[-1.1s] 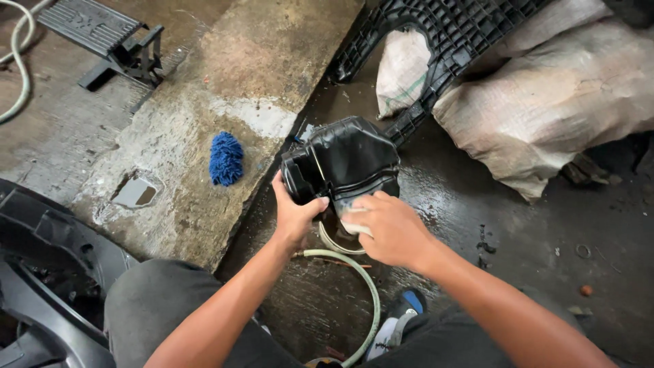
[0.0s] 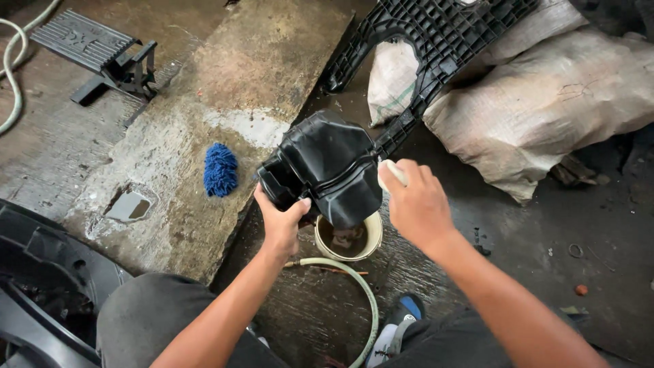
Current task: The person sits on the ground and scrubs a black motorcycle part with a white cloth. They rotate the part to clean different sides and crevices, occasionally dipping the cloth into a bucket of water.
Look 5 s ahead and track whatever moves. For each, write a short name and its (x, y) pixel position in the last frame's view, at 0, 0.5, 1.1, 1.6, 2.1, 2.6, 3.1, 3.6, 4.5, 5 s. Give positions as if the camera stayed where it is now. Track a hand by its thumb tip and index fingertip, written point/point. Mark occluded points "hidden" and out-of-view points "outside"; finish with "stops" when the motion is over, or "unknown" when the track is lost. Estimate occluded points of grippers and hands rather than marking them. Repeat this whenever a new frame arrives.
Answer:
black plastic motorcycle part: (325, 169) (324, 168) (326, 168) (334, 168) (326, 171) (344, 177) (339, 187) (327, 191) (324, 186) (319, 182)
white cloth: (391, 174) (374, 181) (349, 205) (349, 216) (390, 175) (402, 151) (395, 154) (364, 193) (336, 216) (340, 228)
left hand: (310, 198)/(269, 177) (322, 208)/(267, 177) (322, 210)/(270, 178) (325, 212)/(278, 174) (307, 196)/(268, 177) (324, 199)/(286, 177) (290, 196)/(314, 201) (289, 194)/(309, 212) (290, 190)/(306, 204) (275, 184)/(301, 199)
right hand: (397, 190)/(381, 172) (384, 198)/(368, 181) (354, 220)/(339, 205) (358, 227)/(336, 216) (407, 187)/(386, 178) (390, 159)/(395, 131) (388, 167)/(386, 141) (367, 207)/(360, 186) (340, 222)/(331, 221) (349, 238)/(332, 237)

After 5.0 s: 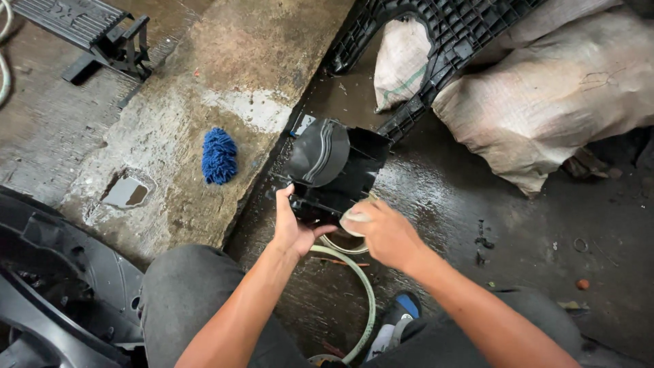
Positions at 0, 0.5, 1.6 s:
black plastic motorcycle part: (333, 172) (341, 184) (345, 198)
white cloth: (355, 220) (370, 181) (392, 201)
left hand: (289, 175)/(313, 188) (304, 184)/(325, 199) (296, 179)/(314, 204)
right hand: (365, 230)/(346, 228) (371, 198)/(366, 179) (394, 200)/(386, 185)

